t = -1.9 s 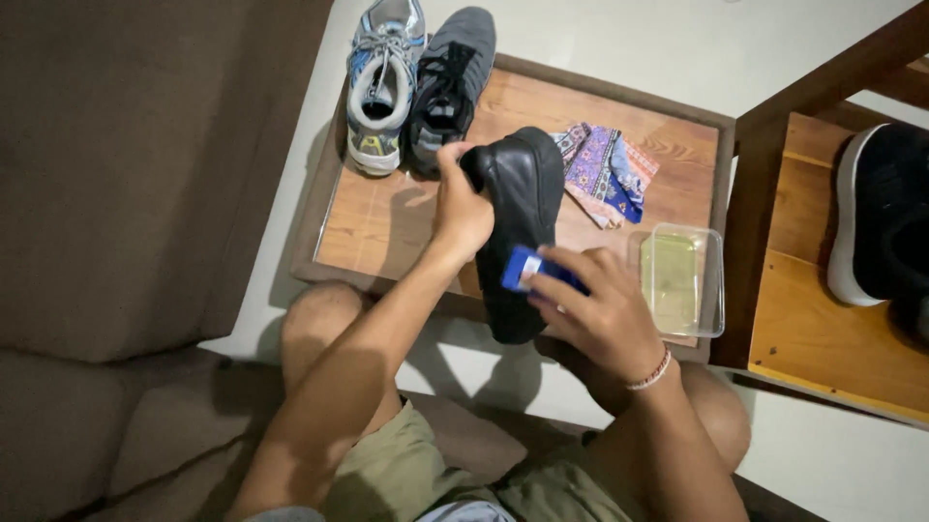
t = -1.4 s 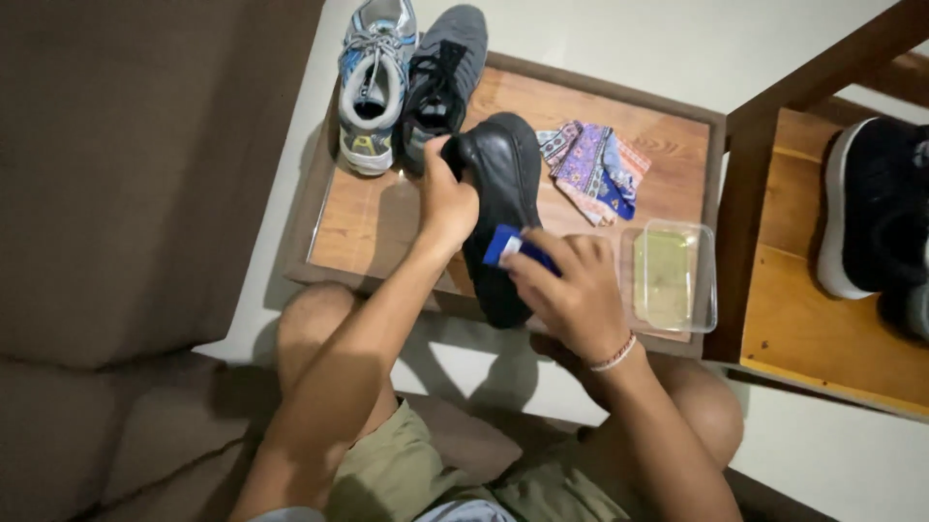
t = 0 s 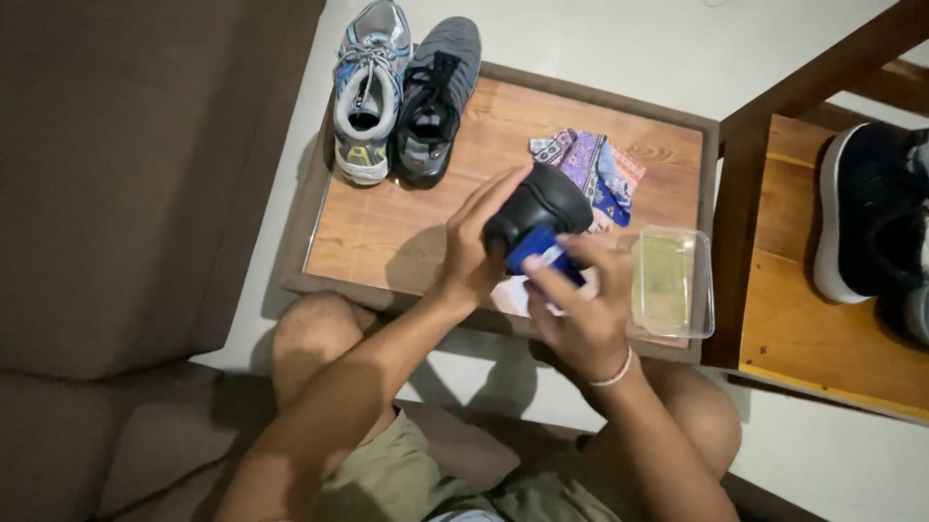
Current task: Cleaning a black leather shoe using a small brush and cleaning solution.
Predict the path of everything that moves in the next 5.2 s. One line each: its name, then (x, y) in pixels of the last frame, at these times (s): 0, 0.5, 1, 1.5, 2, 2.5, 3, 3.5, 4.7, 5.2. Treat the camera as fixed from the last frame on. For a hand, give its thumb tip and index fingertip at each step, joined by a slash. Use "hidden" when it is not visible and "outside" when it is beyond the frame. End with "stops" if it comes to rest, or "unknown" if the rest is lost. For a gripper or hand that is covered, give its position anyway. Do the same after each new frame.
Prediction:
black leather shoe: (537, 215) (533, 216) (558, 229) (582, 246) (578, 255) (551, 249) (554, 238) (537, 237) (557, 225) (508, 207)
small blue brush: (543, 258) (582, 231) (622, 229) (663, 247) (684, 272) (620, 236) (626, 231) (590, 248) (673, 233) (679, 266)
left hand: (502, 220)/(527, 168) (508, 206)/(531, 164) (527, 227)/(561, 182) (564, 301)/(569, 205) (559, 285)/(560, 213) (540, 281)/(553, 213) (545, 267)/(544, 202) (525, 263)/(538, 202) (545, 262)/(534, 197) (547, 234)/(477, 173)
right hand: (532, 275)/(528, 261) (576, 241)/(572, 224) (608, 246)/(599, 221) (653, 263)/(659, 225) (674, 287)/(694, 258) (607, 253)/(605, 224) (612, 244)/(619, 217) (581, 271)/(570, 245) (661, 241)/(679, 219) (665, 280)/(692, 251)

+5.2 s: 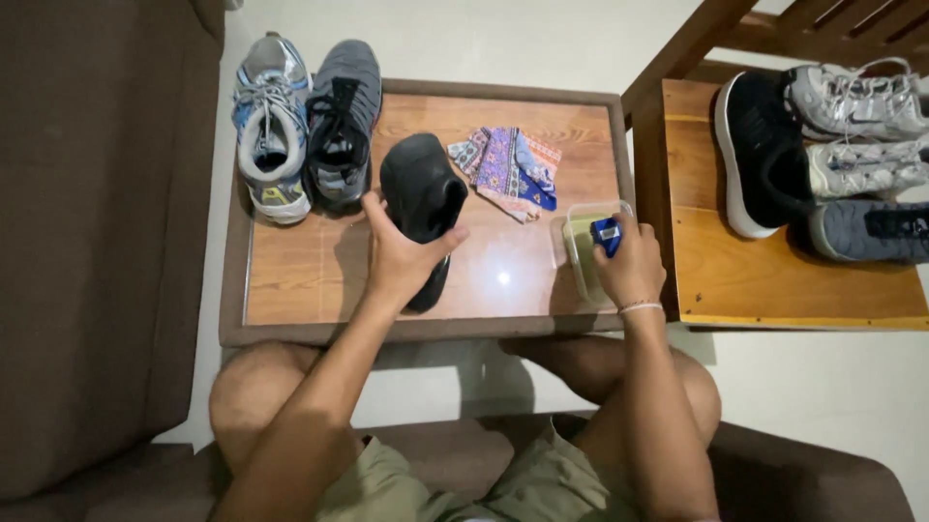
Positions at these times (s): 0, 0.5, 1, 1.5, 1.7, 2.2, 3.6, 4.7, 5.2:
black leather shoe: (422, 215) (445, 236) (466, 262) (475, 261) (455, 248) (434, 206) (419, 193) (392, 232) (430, 247)
small blue brush: (605, 235) (497, 242) (497, 234) (514, 212) (484, 235) (465, 229) (478, 225) (460, 270) (457, 264)
left hand: (465, 233)/(387, 188) (396, 193)/(386, 203) (442, 211)/(470, 210) (478, 231)/(451, 192) (439, 210)/(426, 188) (434, 201)/(381, 176) (438, 218)/(367, 184) (340, 185)/(335, 183) (406, 181)/(414, 174)
right hand: (596, 251)/(614, 219) (495, 265)/(502, 216) (506, 249)/(507, 202) (504, 226)/(499, 194) (480, 251)/(466, 226) (460, 248)/(457, 217) (467, 242)/(472, 212) (462, 293)/(448, 272) (458, 287)/(442, 272)

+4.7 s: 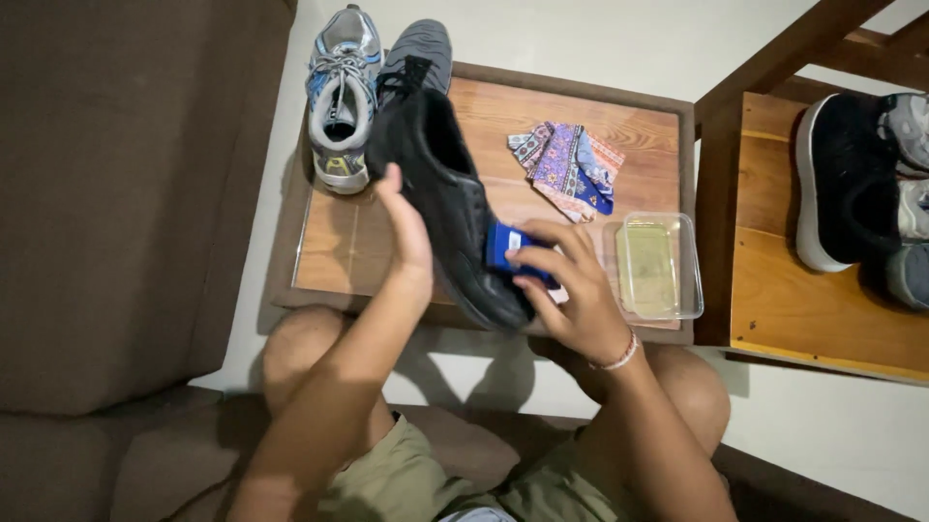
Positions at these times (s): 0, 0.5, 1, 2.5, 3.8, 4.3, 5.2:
black leather shoe: (449, 210) (481, 231) (478, 222) (515, 228) (518, 223) (491, 231) (473, 215)
small blue brush: (518, 254) (518, 246) (516, 232) (562, 229) (579, 197) (534, 222) (512, 218)
left hand: (408, 157)/(399, 156) (469, 161)/(473, 157) (462, 164)/(444, 152) (535, 250)/(501, 164) (533, 265)/(503, 168) (499, 209)/(474, 158) (481, 178)/(443, 146)
right hand: (516, 277)/(507, 254) (515, 269)/(503, 252) (515, 251)/(502, 240) (553, 248)/(552, 233) (568, 218)/(571, 200) (522, 242)/(531, 215) (496, 240)/(520, 204)

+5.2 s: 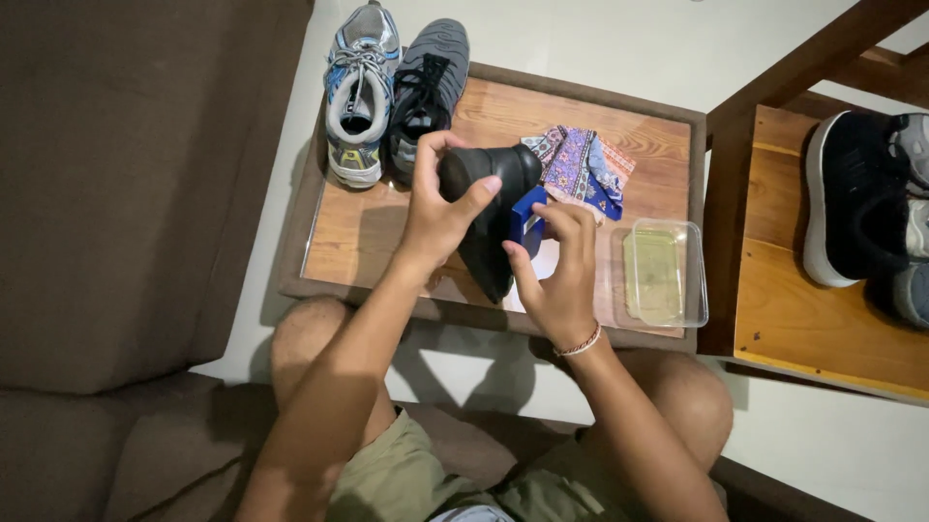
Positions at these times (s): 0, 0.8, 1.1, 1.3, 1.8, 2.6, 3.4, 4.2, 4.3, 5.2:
black leather shoe: (489, 215) (495, 224) (488, 232) (503, 251) (488, 227) (458, 192) (521, 254) (486, 195) (489, 196) (497, 199)
small blue brush: (528, 219) (522, 235) (523, 274) (545, 227) (515, 282) (677, 243) (580, 212) (512, 231) (515, 216) (510, 232)
left hand: (500, 178)/(463, 144) (493, 167)/(466, 136) (475, 161)/(452, 142) (492, 169)/(475, 153) (470, 156)/(444, 138) (393, 120)/(399, 113) (502, 204)/(507, 162) (456, 183)/(429, 139) (464, 184)/(439, 137) (477, 167)/(454, 124)
right hand: (511, 240)/(537, 206) (519, 253)/(509, 231) (522, 289)/(505, 274) (540, 247)/(529, 224) (518, 301)/(508, 285) (658, 250)/(686, 218) (565, 228)/(570, 192) (506, 246)/(523, 207) (505, 234)/(530, 195) (514, 246)/(509, 218)

